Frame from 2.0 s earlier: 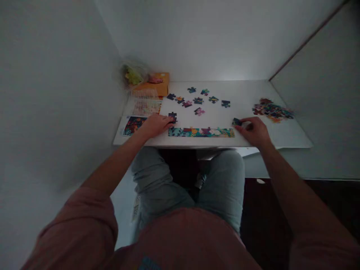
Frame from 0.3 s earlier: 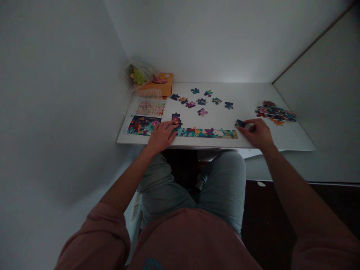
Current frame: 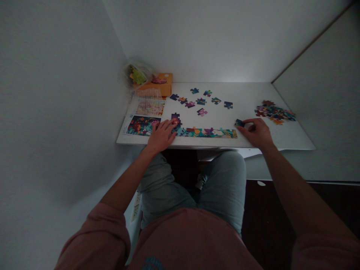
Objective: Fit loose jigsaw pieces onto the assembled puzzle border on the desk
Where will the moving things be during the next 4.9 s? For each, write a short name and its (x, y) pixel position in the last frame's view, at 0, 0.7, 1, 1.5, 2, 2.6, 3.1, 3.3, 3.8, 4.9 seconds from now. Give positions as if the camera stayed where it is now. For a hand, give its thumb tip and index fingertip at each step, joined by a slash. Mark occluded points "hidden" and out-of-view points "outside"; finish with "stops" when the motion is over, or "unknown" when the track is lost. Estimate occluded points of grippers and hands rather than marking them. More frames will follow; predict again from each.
right hand: (239, 129)/(242, 124) (243, 125)/(243, 122) (194, 118)/(190, 116) (176, 120)/(176, 114) (176, 112)/(176, 112) (179, 119)/(176, 117) (181, 118)/(177, 115) (195, 113)/(192, 110) (239, 127)/(240, 123) (202, 116)/(203, 112)

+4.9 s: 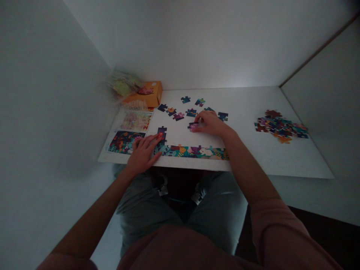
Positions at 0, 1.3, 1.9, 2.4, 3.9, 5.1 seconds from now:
orange and navy jigsaw piece: (171, 111) (171, 111) (168, 113) (180, 130) (177, 122) (177, 122)
left hand: (159, 150)/(165, 137) (160, 151)/(152, 137) (163, 152)/(154, 137) (162, 152)/(155, 137) (159, 152)/(160, 137) (154, 132)/(155, 122)
right hand: (192, 129)/(194, 125) (204, 116)/(203, 118) (169, 116)/(171, 110) (182, 126)/(183, 117) (177, 123)/(176, 112) (221, 130)/(219, 119)

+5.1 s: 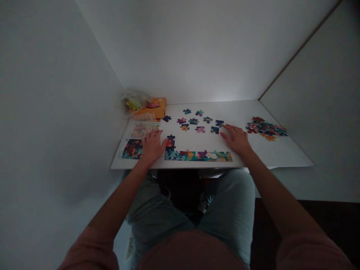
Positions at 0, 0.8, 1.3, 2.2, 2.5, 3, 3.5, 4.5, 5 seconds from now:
plain navy jigsaw piece: (167, 119) (172, 121) (172, 129) (174, 131) (172, 133) stops
left hand: (165, 137)/(165, 130) (170, 124)/(171, 120) (170, 132)/(173, 128) (169, 134)/(174, 133) (167, 135)/(173, 133) (179, 147)/(176, 137) (177, 148)/(177, 138) (181, 149)/(174, 137) (171, 138)/(171, 129)
right hand: (221, 133)/(217, 125) (224, 137)/(224, 130) (224, 137)/(225, 131) (224, 137)/(225, 133) (224, 137)/(226, 132) (225, 136)/(226, 132) (225, 137)/(225, 133) (221, 149)/(221, 131) (221, 142)/(222, 131)

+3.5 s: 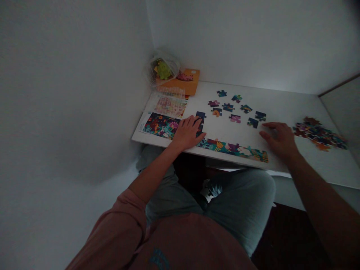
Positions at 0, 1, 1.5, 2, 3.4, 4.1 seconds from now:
plain navy jigsaw piece: (201, 116) (201, 115) (198, 115) (200, 114) (196, 104) (198, 102)
left hand: (204, 133)/(205, 121) (208, 134)/(201, 119) (197, 120)/(198, 110) (198, 117)/(200, 112) (198, 107)/(203, 97) (207, 135)/(211, 121)
right hand: (260, 132)/(261, 127) (251, 144)/(256, 124) (254, 137)/(258, 124) (256, 136)/(258, 125) (256, 133)/(255, 121) (251, 133)/(257, 115)

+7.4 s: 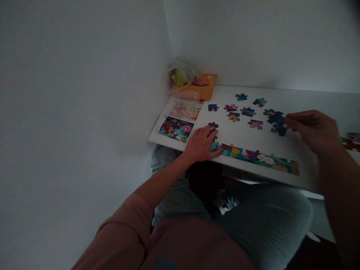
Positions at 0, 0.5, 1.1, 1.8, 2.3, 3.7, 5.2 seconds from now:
orange and navy jigsaw piece: (233, 117) (233, 117) (233, 117) (233, 117) (233, 117) (233, 117) (244, 116)
navy and teal jigsaw piece: (276, 119) (215, 120) (217, 123) (217, 123) (217, 123) (233, 117) (232, 115)
left hand: (222, 151)/(221, 135) (225, 151)/(222, 134) (225, 151)/(223, 129) (227, 149)/(219, 129) (227, 146)/(218, 126) (229, 131)/(228, 120) (226, 119)/(224, 113)
right hand: (282, 118)/(287, 118) (217, 118)/(222, 114) (297, 141)/(301, 141) (301, 152)/(303, 151) (299, 151)/(300, 149) (299, 148)/(300, 148) (244, 122)/(246, 113)

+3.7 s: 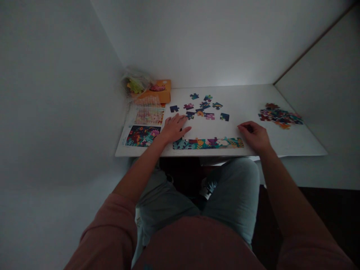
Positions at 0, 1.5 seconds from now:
left hand: (191, 128)/(189, 119) (187, 118)/(184, 113)
right hand: (239, 129)/(240, 129) (202, 118)/(201, 110)

